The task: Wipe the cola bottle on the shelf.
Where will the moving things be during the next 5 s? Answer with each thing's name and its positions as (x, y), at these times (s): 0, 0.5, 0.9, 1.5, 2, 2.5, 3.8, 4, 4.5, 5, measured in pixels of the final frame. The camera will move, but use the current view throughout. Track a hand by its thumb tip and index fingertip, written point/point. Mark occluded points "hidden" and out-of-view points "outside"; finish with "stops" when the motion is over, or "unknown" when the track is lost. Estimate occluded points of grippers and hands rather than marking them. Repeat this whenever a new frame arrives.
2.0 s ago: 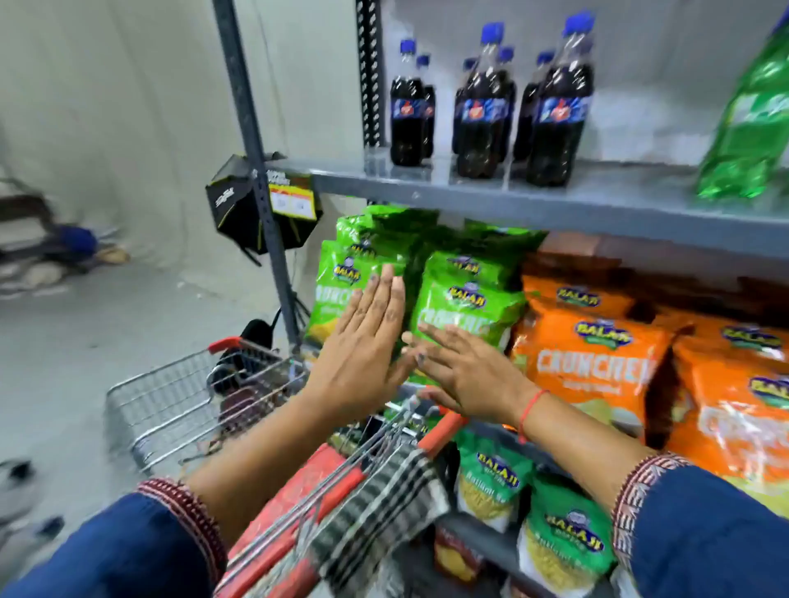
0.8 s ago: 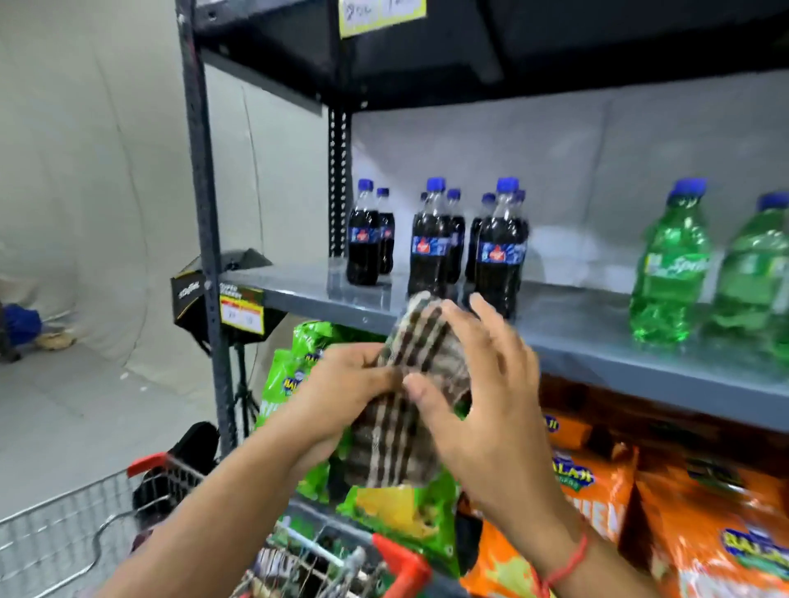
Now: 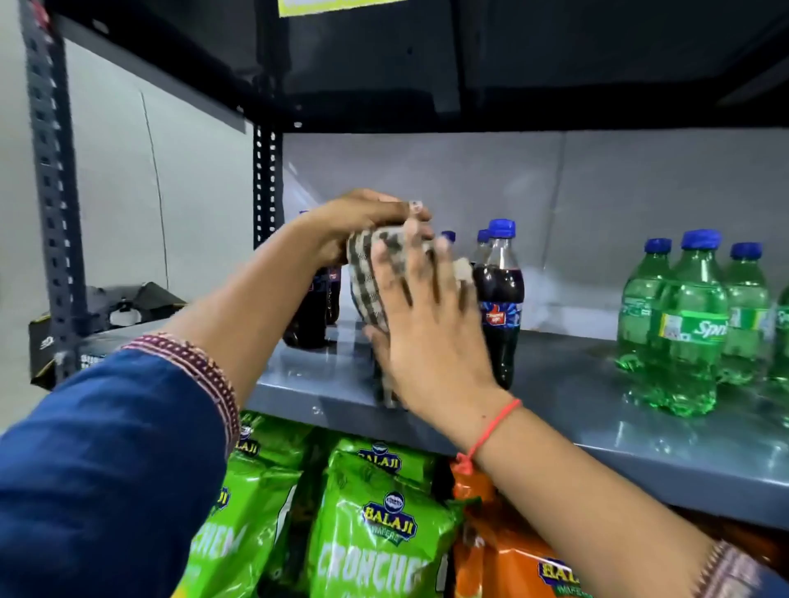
checkered cloth rag: (392, 290) (396, 293) (392, 297) (398, 294) (405, 286) (406, 315) (489, 306) (486, 314) (490, 309) (721, 331)
left hand: (421, 212)/(425, 226) (422, 212)/(433, 223) (422, 212)/(434, 222) (423, 216)/(434, 226) (423, 215)/(437, 225) (421, 213)/(434, 222) (529, 219)/(531, 232) (528, 220)/(531, 233) (528, 219)/(531, 232) (726, 138)/(706, 165)
right hand: (378, 330)/(387, 250) (382, 320)/(359, 282) (378, 329)/(362, 280) (389, 329)/(392, 261) (374, 347)/(387, 260) (437, 382)/(401, 298) (480, 347)/(457, 302) (477, 356)/(453, 319) (507, 350)/(470, 337) (764, 377)/(687, 325)

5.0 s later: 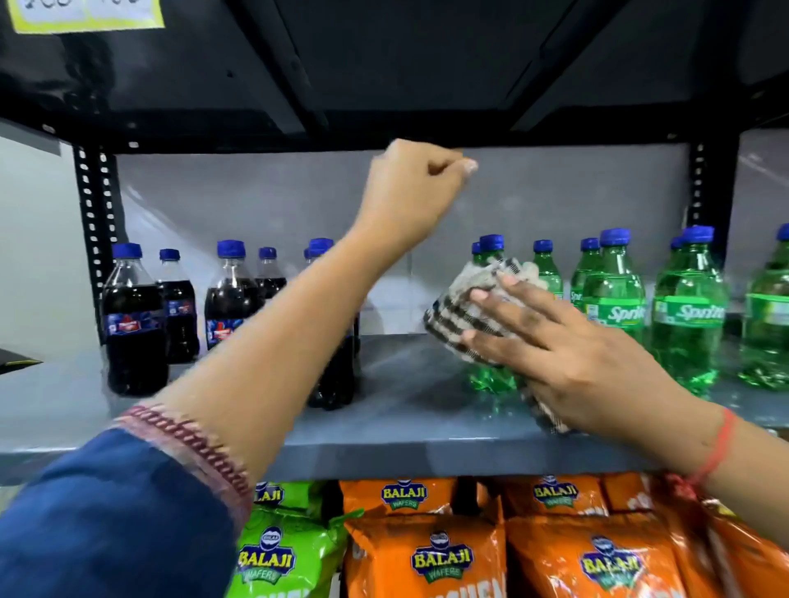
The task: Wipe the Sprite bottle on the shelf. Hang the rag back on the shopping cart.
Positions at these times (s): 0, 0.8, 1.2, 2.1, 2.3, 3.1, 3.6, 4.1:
checkered cloth rag: (491, 321) (495, 307) (491, 324) (485, 551) outside hidden hidden hidden
left hand: (471, 161)/(463, 184) (498, 233)/(505, 236) (499, 233)/(506, 237) (433, 477)/(447, 443) outside/(377, 579) unknown
right hand: (530, 353)/(467, 319) (509, 346)/(473, 318) (513, 362)/(478, 348) (471, 522)/(443, 395) (377, 589)/(373, 557) unknown

